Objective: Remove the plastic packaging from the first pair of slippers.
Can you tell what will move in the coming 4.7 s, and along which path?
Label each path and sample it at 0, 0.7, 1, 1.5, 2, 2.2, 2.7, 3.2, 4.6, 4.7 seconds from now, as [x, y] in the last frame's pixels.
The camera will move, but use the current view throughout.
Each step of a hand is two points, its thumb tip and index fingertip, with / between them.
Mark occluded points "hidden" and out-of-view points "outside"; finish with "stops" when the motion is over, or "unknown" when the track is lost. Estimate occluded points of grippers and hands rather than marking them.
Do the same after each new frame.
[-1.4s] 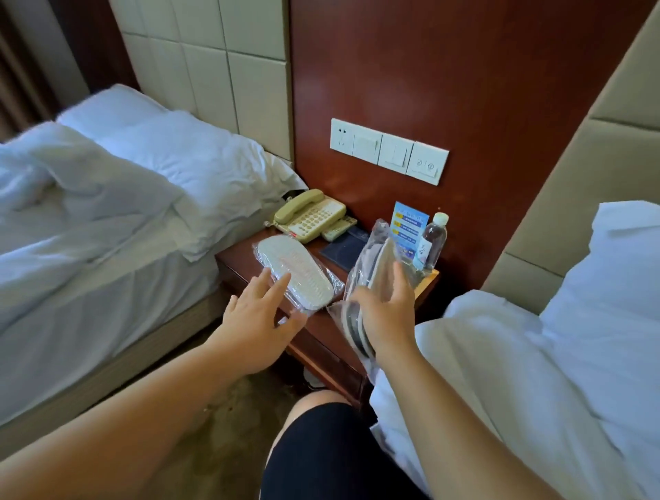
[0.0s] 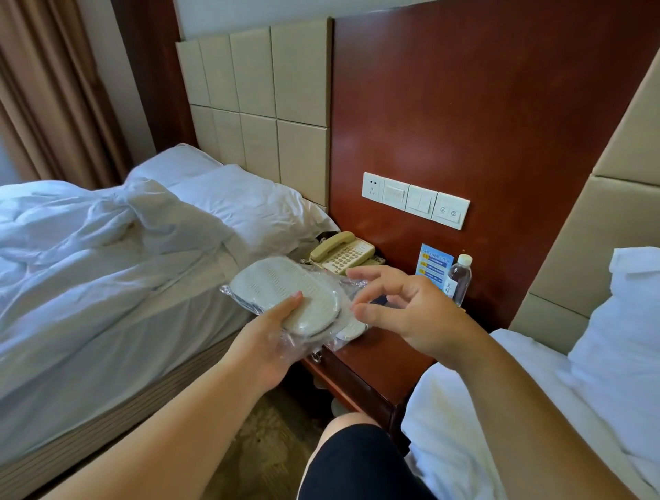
pair of grey-edged slippers: [284, 294] [236, 256] [218, 263] [224, 259] [234, 270] [233, 273] [258, 276] [275, 288] [300, 306] [298, 304]
clear plastic slipper bag: [289, 298] [255, 263] [235, 267] [233, 263] [242, 274] [239, 276] [268, 285] [270, 297] [229, 280] [222, 274]
left hand: [309, 300]/[311, 301] [287, 268]/[279, 268] [271, 270]/[266, 271] [280, 282]/[272, 271] [269, 282]/[273, 284] [263, 282]/[267, 284] [283, 290]/[282, 291] [247, 280]/[245, 275] [208, 268]/[188, 259] [194, 260]/[197, 265]
right hand: [353, 310]/[353, 308] [298, 359]/[299, 344] [317, 350]/[300, 330] [326, 284]/[337, 266] [337, 266]/[331, 251] [323, 300]/[325, 274] [331, 297]/[329, 265] [338, 309]/[334, 282] [338, 316]/[333, 301] [339, 314]/[334, 300]

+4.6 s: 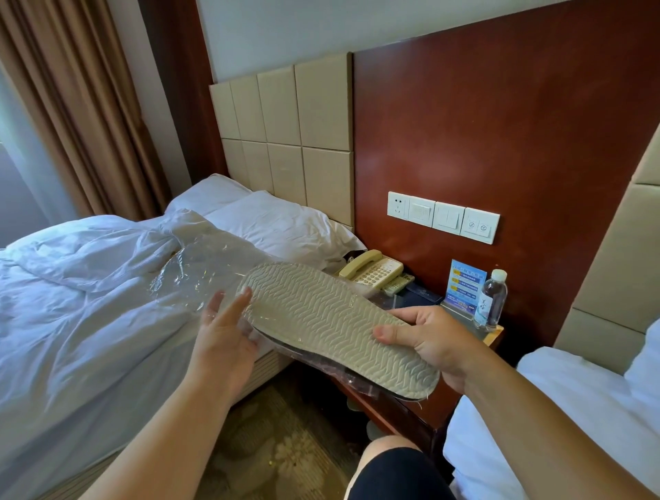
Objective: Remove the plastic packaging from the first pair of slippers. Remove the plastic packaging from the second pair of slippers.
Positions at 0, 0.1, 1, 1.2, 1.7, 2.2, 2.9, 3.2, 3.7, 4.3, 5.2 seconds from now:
pair of grey-edged slippers: [335, 328] [334, 326] [341, 346] [341, 354] [367, 357] [390, 357] [424, 342] [445, 345] [442, 365] [443, 348] [443, 348]
clear plastic slipper bag: [268, 304] [262, 299] [243, 283] [243, 284] [245, 273] [254, 280] [384, 385] [410, 383] [404, 393] stops
clear plastic slipper bag: [369, 353] [369, 353] [369, 353] [369, 353] [369, 353] [369, 353] [369, 353] [369, 353] [369, 353] [359, 297] [340, 261]
white slipper with logo: [365, 317] [365, 317] [365, 317] [365, 317] [365, 317] [365, 317] [365, 317] [365, 317] [365, 317] [359, 317] [329, 275]
left hand: [250, 294]/[231, 286] [239, 287]/[239, 291] [299, 307]/[289, 304] [327, 334]/[310, 325] [303, 307]/[285, 300] [295, 324]/[285, 306] [395, 388]/[395, 373] [391, 373]/[377, 355] [362, 373]/[353, 361] [323, 367]/[315, 358] [336, 326]/[331, 319]
right hand: [375, 338]/[369, 322] [376, 335]/[369, 322] [353, 341]/[356, 331] [352, 346]/[354, 343] [377, 348]/[376, 347] [410, 350]/[398, 349] [438, 337]/[424, 346] [447, 340]/[443, 349] [448, 361]/[468, 354] [374, 340]/[406, 334] [363, 316]/[367, 300]

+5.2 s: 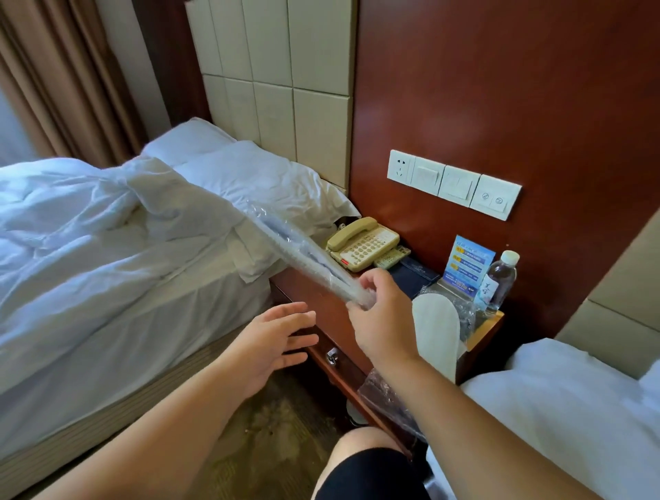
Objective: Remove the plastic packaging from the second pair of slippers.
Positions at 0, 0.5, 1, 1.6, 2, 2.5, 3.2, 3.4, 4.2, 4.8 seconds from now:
clear plastic slipper bag: [307, 256] [220, 295] [146, 303] [143, 314] [171, 306] [161, 304] [173, 301] [163, 311] [161, 324] [189, 331]
white slipper with logo: [307, 254] [225, 282] [145, 295] [129, 297] [152, 286] [141, 288] [158, 284] [159, 292] [165, 296] [191, 314]
left hand: [314, 315]/[310, 305] [291, 283]/[301, 289] [271, 297]/[278, 288] [247, 303]/[248, 294] [249, 317]/[251, 293] [233, 305]/[237, 295] [245, 314]/[253, 295] [243, 323]/[259, 308] [246, 326]/[258, 312] [210, 304]/[219, 296]
right hand: [348, 303]/[356, 286] [309, 317]/[315, 308] [302, 318]/[310, 307] [389, 300]/[396, 281] [369, 251]/[371, 254] [343, 341]/[343, 306] [329, 295]/[313, 257] [326, 301]/[307, 255] [337, 332]/[308, 262] [329, 317]/[310, 289]

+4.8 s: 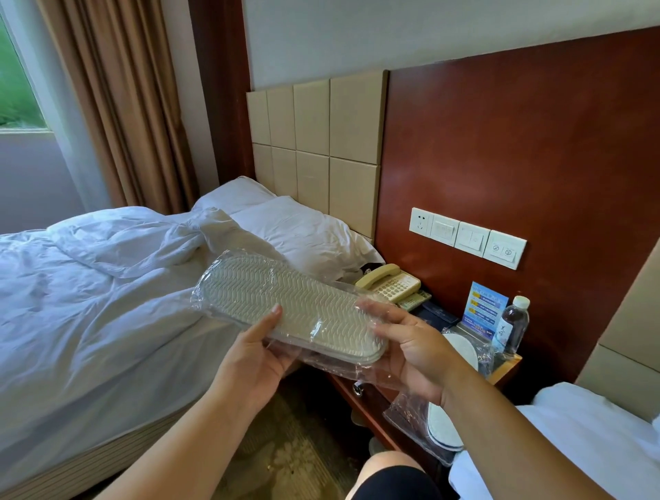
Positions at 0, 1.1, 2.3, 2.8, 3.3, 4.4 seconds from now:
clear plastic slipper bag: [294, 314] [283, 315] [249, 282] [240, 275] [244, 294] [365, 332]
white slipper with logo: [292, 307] [323, 335] [326, 345] [332, 354] [361, 379] [434, 354]
left hand: [285, 312]/[286, 311] [265, 303]/[260, 296] [267, 296]/[256, 293] [298, 320]/[294, 317] [287, 324]/[280, 323] [369, 352]/[361, 346]
right hand: [368, 328]/[354, 307] [367, 365]/[362, 342] [352, 358]/[348, 348] [356, 365]/[351, 361] [388, 389]/[383, 382] [450, 364]/[446, 367]

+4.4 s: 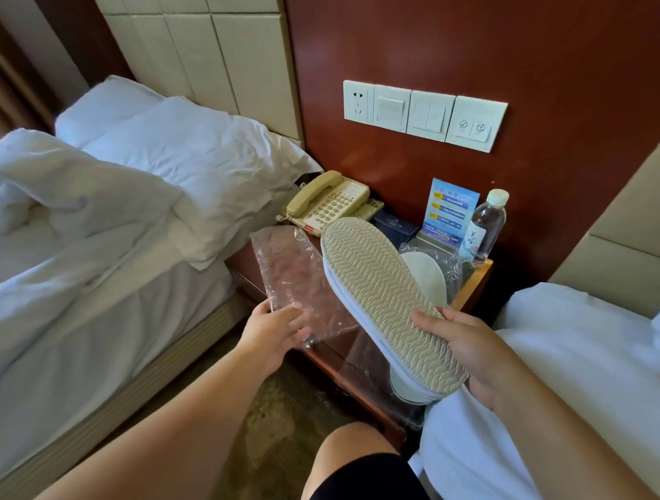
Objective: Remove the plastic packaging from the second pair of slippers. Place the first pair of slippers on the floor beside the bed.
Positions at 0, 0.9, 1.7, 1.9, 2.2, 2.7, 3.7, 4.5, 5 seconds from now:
clear plastic slipper bag: [297, 280] [224, 273] [224, 273] hidden hidden hidden hidden hidden hidden
white slipper with logo: [390, 304] [294, 268] [123, 300] [96, 320] [99, 336] [88, 350] [211, 322] [222, 291] [72, 348]
white slipper with logo: [369, 325] [330, 266] [276, 282] [248, 307] [242, 311] [191, 339] [33, 297] [33, 297] [1, 329]
left hand: [305, 308]/[296, 298] [318, 294]/[315, 272] [130, 367]/[118, 300] [105, 366]/[82, 302] [81, 361]/[72, 300] [52, 349]/[62, 310] outside outside [46, 383]/[143, 341]
right hand: [412, 321]/[407, 314] [303, 331]/[336, 284] [292, 322]/[284, 291] [251, 334]/[258, 288] [253, 339]/[251, 289] [224, 360]/[196, 316] [141, 387]/[171, 274] [214, 355]/[234, 271] [51, 395]/[61, 294]

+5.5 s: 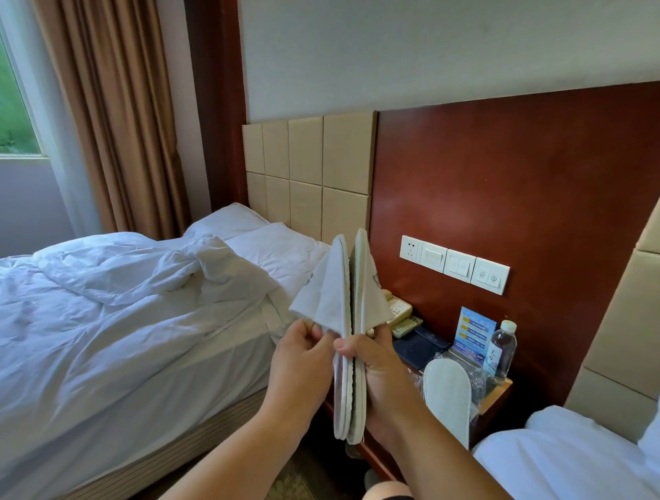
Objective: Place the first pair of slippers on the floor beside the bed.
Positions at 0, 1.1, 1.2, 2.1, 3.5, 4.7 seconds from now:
white slipper with logo: [364, 325] [365, 322] [366, 326] [358, 337] [351, 361] [375, 347]
white slipper with logo: [334, 325] [330, 332] [330, 336] [274, 330] [270, 365] [287, 347]
left hand: [338, 334]/[331, 339] [328, 309]/[334, 283] [329, 311]/[333, 275] [342, 329]/[297, 304] [323, 343]/[290, 315] [289, 346]/[290, 351]
right hand: [332, 353]/[341, 308] [343, 357]/[321, 307] [339, 360]/[320, 311] [378, 320]/[386, 315] [325, 346]/[317, 321] [361, 343]/[373, 319]

